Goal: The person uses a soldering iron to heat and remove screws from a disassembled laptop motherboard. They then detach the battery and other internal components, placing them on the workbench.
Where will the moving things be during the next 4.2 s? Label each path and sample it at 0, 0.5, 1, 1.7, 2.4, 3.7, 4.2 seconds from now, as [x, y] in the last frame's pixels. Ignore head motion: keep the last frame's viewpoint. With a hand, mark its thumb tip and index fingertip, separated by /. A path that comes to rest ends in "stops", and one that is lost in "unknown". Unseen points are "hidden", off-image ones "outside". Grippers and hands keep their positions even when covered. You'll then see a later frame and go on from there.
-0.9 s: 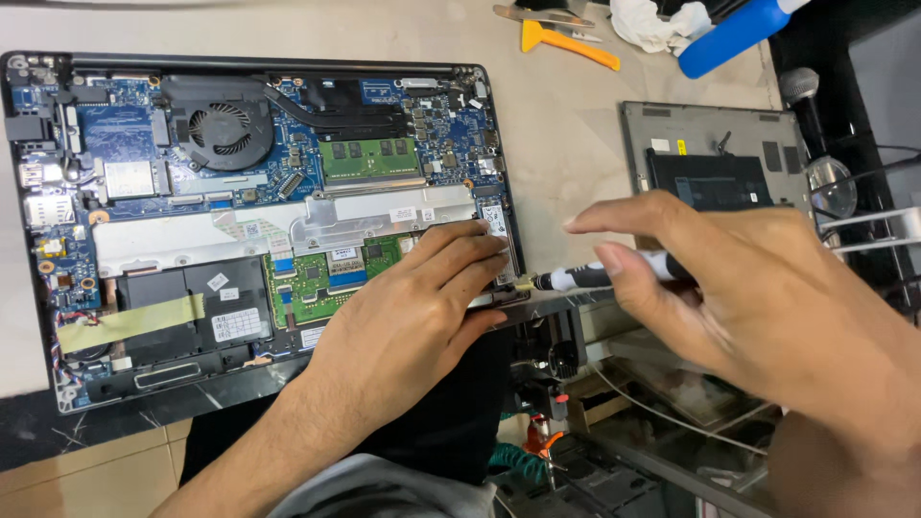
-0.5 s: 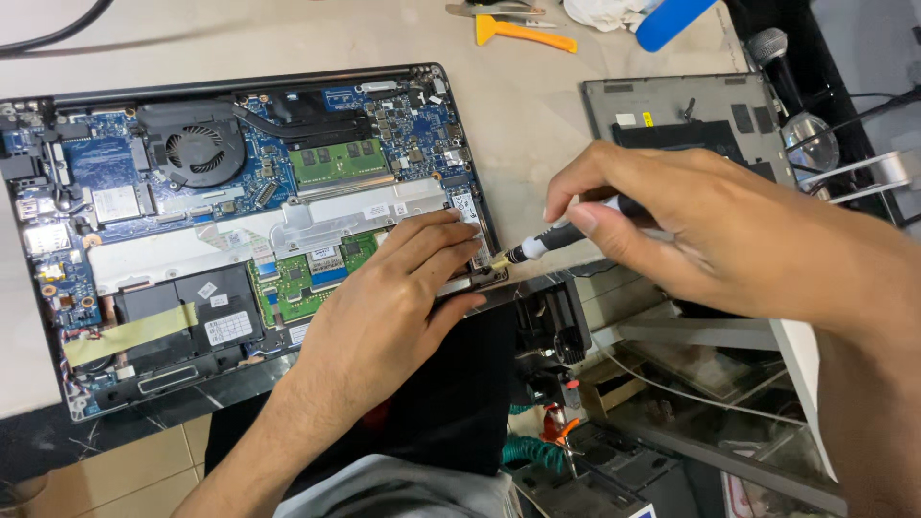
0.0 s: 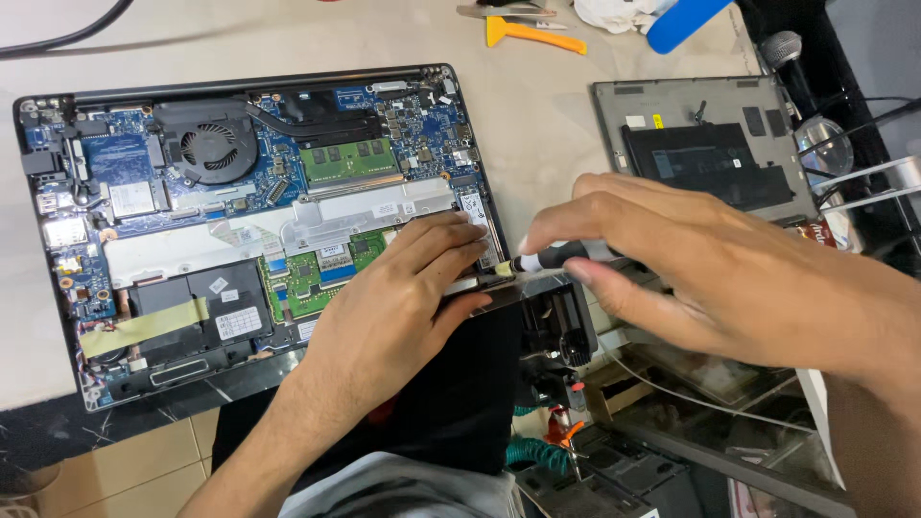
black and white precision screwdriver: [576, 253] [576, 244] [587, 239] [583, 247] [590, 239] [600, 254] [637, 214]
left hand: [489, 302]/[485, 245] [490, 301]/[485, 245] [491, 301]/[485, 249] [489, 301]/[489, 256] [487, 304]/[486, 260] [487, 302]/[486, 254] [478, 252]/[472, 229]
right hand: [584, 283]/[533, 247] [582, 276]/[553, 218] [550, 240]/[556, 203] [604, 278]/[572, 225] [556, 283]/[588, 212] [581, 286]/[602, 226] [682, 216]/[697, 195]

